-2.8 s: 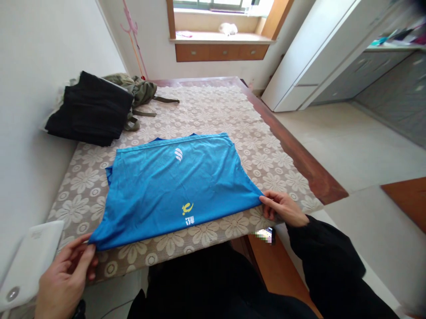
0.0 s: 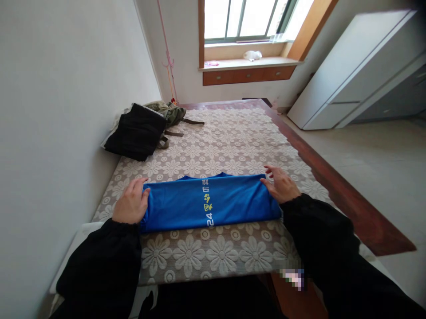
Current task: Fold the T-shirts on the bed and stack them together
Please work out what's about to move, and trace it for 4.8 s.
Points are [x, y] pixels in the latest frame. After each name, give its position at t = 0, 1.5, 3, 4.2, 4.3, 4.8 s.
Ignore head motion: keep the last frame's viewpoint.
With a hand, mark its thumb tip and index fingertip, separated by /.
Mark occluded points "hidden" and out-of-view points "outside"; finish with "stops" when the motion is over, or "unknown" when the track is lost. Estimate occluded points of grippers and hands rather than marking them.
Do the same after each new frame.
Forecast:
left hand: [148, 187]/[148, 179] [170, 206]/[164, 188] [211, 197]/[210, 184] [222, 206]/[218, 185] [222, 206]/[218, 185] unknown
right hand: [262, 177]/[263, 168] [249, 193]/[247, 178] [276, 159]/[277, 153] [277, 154]/[280, 149] stops

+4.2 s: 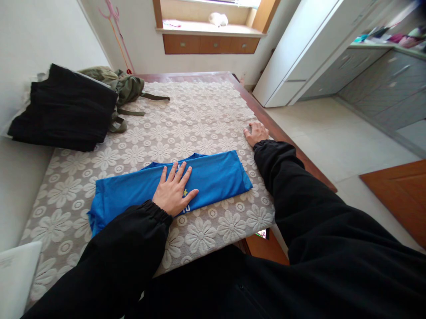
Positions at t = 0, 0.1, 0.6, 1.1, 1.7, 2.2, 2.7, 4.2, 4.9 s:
right hand: [245, 130]/[247, 125] [245, 130]/[248, 125] [245, 130]/[248, 125] [245, 130]/[248, 125] [246, 130]/[248, 125] [246, 130]/[248, 125] [245, 129]/[248, 125] [204, 198]/[194, 169] unknown

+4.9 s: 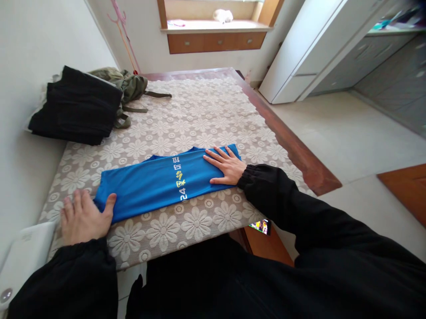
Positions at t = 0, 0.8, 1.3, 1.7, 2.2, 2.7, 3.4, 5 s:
blue T-shirt: [173, 181] [172, 179] [175, 180] [175, 180] [174, 180] [214, 170] [215, 171] hidden
left hand: [112, 194]/[86, 190] [113, 205]/[89, 193] [118, 199]/[120, 189] [114, 198]/[112, 181] [112, 192]/[104, 167] [210, 177]/[213, 144] [194, 187]/[199, 172] [196, 192]/[195, 169]

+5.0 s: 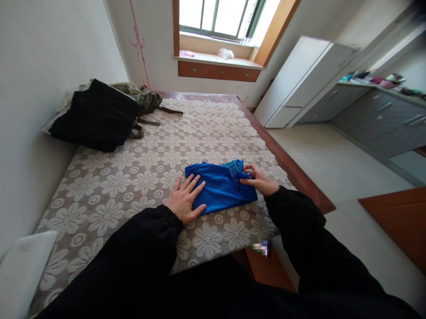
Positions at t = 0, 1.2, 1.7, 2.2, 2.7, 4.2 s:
blue T-shirt: hidden [223, 186] [233, 171] [258, 156] [261, 154] [261, 154]

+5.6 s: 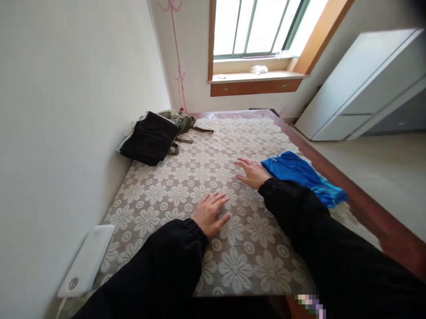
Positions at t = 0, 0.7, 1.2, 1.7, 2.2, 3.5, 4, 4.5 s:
black T-shirt with pink print: [150, 138] [151, 135] [183, 193] [192, 202] [242, 270] hidden [230, 230] [229, 233]
left hand: [229, 216]/[229, 200] [165, 137]/[160, 135] [224, 210]/[232, 195] [170, 214]/[178, 202] [131, 226]/[130, 221] unknown
right hand: [239, 175]/[235, 165] [223, 178]/[220, 168] [233, 168]/[218, 177] [241, 192]/[237, 189] [357, 204]/[333, 194] unknown

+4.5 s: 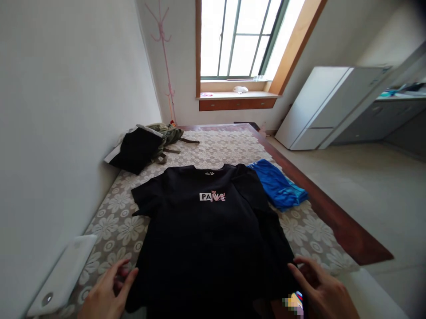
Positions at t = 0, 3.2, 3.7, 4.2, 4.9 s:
black T-shirt with pink print: [212, 235] [206, 246] stops
left hand: [137, 268]/[133, 262] [123, 217]/[113, 200] unknown
right hand: [290, 265]/[292, 261] [288, 222]/[290, 196] unknown

